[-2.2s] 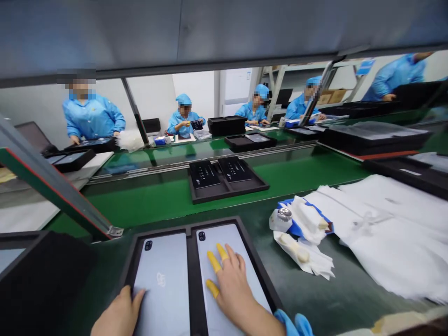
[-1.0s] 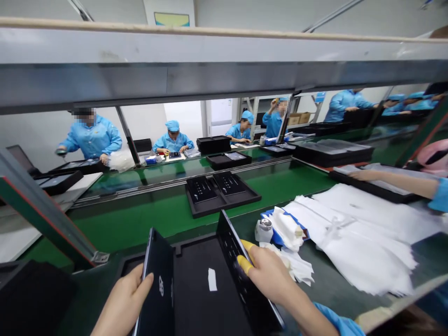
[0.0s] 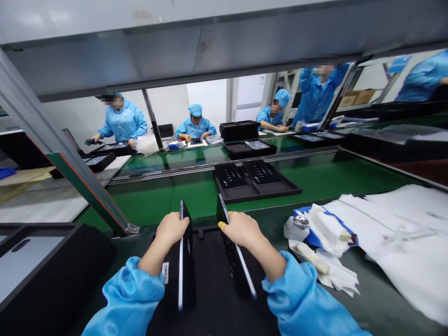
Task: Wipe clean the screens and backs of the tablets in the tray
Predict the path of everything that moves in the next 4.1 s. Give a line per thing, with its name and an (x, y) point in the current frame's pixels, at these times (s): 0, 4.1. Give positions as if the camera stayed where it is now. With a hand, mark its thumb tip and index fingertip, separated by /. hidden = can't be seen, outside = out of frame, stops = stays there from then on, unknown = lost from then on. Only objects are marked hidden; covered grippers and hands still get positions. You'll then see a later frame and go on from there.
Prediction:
silver-blue tablet: (185, 257) (162, 246)
silver-blue tablet: (234, 248) (255, 245)
left hand: (190, 217)/(182, 223) (144, 247)/(149, 249)
right hand: (222, 222)/(226, 223) (270, 235)/(265, 233)

